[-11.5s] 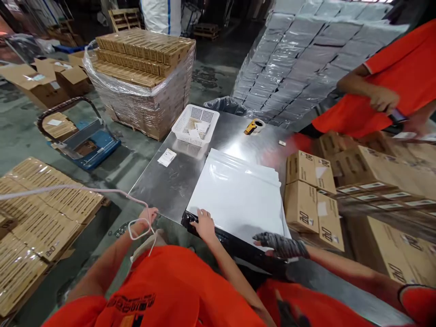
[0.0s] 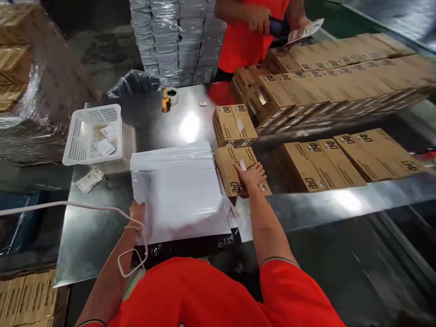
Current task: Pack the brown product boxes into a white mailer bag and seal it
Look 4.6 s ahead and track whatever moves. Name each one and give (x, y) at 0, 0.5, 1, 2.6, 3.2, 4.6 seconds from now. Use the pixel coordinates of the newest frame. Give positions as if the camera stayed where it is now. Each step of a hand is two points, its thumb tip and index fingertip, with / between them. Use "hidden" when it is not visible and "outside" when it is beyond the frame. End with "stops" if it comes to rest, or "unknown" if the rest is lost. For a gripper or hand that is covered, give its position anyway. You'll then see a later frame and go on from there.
white mailer bag: (183, 202) (166, 210) (146, 220) (146, 220) hidden (141, 227)
brown product box: (230, 173) (211, 186) (205, 191) (209, 187) (206, 198) (197, 271)
brown product box: (252, 169) (233, 181) (229, 188) stops
small white paper label: (242, 165) (223, 180) (219, 185) (120, 165) stops
right hand: (235, 162)/(258, 162) (217, 176)/(238, 172) (222, 188)/(221, 192) (202, 196)/(218, 187) (203, 214)/(217, 196) (189, 286)/(202, 265)

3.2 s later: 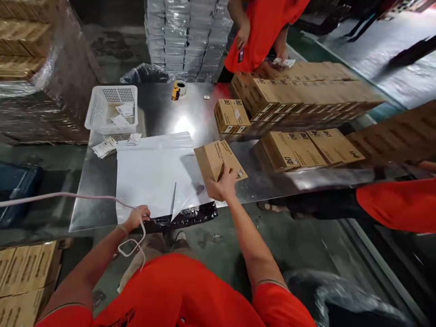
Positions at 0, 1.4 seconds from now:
brown product box: (212, 166) (200, 227)
right hand: (208, 180)/(220, 165) (193, 240)/(204, 223)

